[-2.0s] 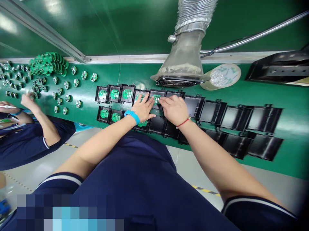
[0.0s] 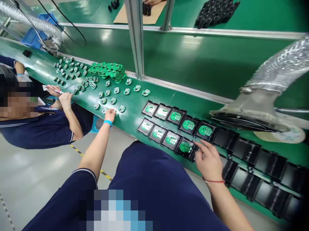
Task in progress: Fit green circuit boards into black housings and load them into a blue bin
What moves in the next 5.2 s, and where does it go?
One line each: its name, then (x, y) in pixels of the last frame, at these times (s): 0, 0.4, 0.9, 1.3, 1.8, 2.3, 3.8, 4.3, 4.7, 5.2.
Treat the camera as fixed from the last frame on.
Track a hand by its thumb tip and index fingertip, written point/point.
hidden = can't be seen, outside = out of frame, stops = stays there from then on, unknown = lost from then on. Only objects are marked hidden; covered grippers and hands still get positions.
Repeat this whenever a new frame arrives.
green circuit board: (122, 109) (122, 108) (121, 108) (124, 110) (182, 149) (232, 151) (231, 141) (228, 139) (226, 139) (225, 139)
left hand: (115, 113)/(115, 110) (120, 111)/(121, 106) (120, 112)/(120, 109) (124, 113)/(122, 112) (175, 144)/(176, 148) (225, 163)/(233, 161) (222, 158)/(219, 141) stops
right hand: (200, 149)/(194, 143) (187, 153)/(183, 146) (180, 151)/(177, 145) (173, 147)/(169, 142) (182, 147)/(179, 145) (235, 154)/(231, 154) (242, 149)/(231, 143) (235, 154)/(224, 144) (235, 154)/(224, 144) (236, 156)/(224, 145)

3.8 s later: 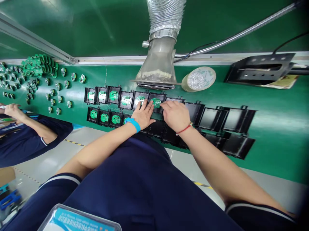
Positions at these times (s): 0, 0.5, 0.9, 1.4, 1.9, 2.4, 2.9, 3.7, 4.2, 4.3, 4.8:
green circuit board: (69, 104) (69, 104) (69, 104) (69, 104) (69, 104) (69, 104) (69, 104) (73, 105) (75, 121) (78, 129) (136, 127)
left hand: (155, 120)/(154, 105) (154, 120)/(154, 105) (154, 121)/(154, 105) (155, 121)/(154, 105) (154, 121)/(154, 105) (134, 117)/(136, 108) (76, 111)/(72, 108) (80, 108)/(76, 105) (81, 124)/(87, 119) (80, 131)/(89, 126) (122, 130)/(124, 130)
right hand: (163, 108)/(160, 104) (161, 113)/(157, 107) (161, 114)/(157, 107) (161, 115)/(157, 107) (160, 114)/(157, 107) (161, 114)/(156, 107) (131, 115)/(128, 112) (122, 124)/(121, 120) (92, 125)/(90, 120) (92, 127)/(90, 123) (141, 126)/(143, 123)

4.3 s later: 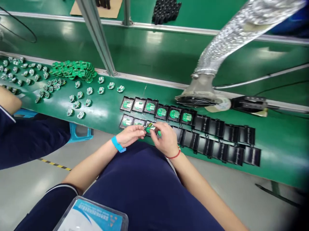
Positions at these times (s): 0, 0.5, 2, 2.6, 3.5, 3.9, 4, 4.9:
green circuit board: (150, 129) (188, 136) (177, 136) (177, 136) (176, 134) stops
green circuit board: (81, 115) (81, 115) (81, 115) (81, 115) (81, 115) (81, 114) (81, 114) (175, 146)
left hand: (145, 132)/(143, 130) (177, 137)/(172, 139) (167, 147)/(172, 138) (171, 145)/(172, 139) (88, 127)/(84, 126) (87, 116)/(78, 115) (86, 116)/(79, 115) (171, 145)/(165, 146)
right hand: (151, 131)/(151, 126) (190, 136)/(187, 134) (184, 144)/(177, 139) (183, 146)/(176, 139) (165, 142)/(159, 139) (160, 144)/(156, 141) (158, 145)/(154, 142) (171, 146)/(166, 141)

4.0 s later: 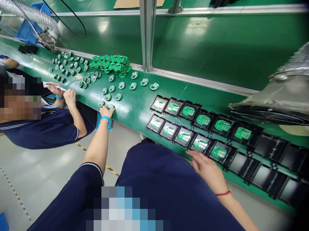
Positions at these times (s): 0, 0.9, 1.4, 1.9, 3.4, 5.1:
green circuit board: (111, 107) (240, 171) outside (282, 151) (277, 150) hidden
left hand: (114, 109)/(107, 107) (230, 169)/(214, 164) (308, 178)/(276, 185) (241, 154)/(238, 145) (259, 166)/(259, 148) (121, 111)/(122, 114)
right hand: (193, 158)/(186, 152) (227, 168)/(218, 160) outside/(305, 191) (281, 148)/(279, 148) (286, 164)/(266, 152) (208, 147)/(199, 140)

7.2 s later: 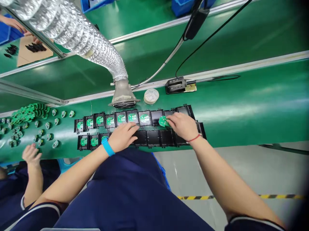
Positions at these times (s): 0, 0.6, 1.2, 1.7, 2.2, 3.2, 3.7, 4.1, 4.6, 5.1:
green circuit board: (163, 121) (158, 119) stops
green circuit board: (56, 144) (56, 144) (56, 144) (56, 144) (56, 144) (56, 144) (62, 139) (95, 163) (144, 144) (139, 138)
left hand: (136, 137)/(139, 128) (151, 135)/(155, 124) (158, 135)/(157, 122) (158, 135)/(157, 122) (158, 135)/(156, 122) (55, 148)/(56, 148) (59, 138)/(60, 139) (85, 166)/(91, 167) (130, 145)/(132, 140) (130, 148)/(132, 144)
right hand: (167, 120)/(167, 119) (160, 118)/(159, 117) (165, 121)/(160, 119) (166, 125)/(160, 121) (165, 125)/(160, 121) (138, 141)/(128, 135) (118, 150)/(117, 147) (99, 158)/(100, 152) (147, 143)/(146, 141) (141, 137)/(142, 136)

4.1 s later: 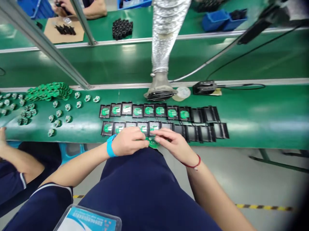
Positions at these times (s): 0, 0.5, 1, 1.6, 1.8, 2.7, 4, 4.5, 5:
green circuit board: (153, 142) (180, 136) (167, 132) (167, 133) (169, 132) (167, 132) stops
green circuit board: hidden hidden (80, 128) (80, 128) (80, 128) (80, 128) (80, 128) (80, 129) (108, 127)
left hand: (146, 143)/(147, 146) (168, 134)/(168, 130) (160, 140)/(160, 136) (164, 145)/(165, 134) (164, 145)/(165, 134) (164, 141)/(165, 134) (77, 137)/(78, 136) (80, 127)/(77, 131) (105, 124)/(103, 126)
right hand: (154, 138)/(149, 134) (184, 134)/(180, 134) (169, 131)/(168, 130) (171, 131)/(166, 130) (176, 137)/(170, 133) (174, 139)/(169, 135) (172, 138)/(166, 136) (160, 142)/(155, 139) (150, 139)/(144, 138)

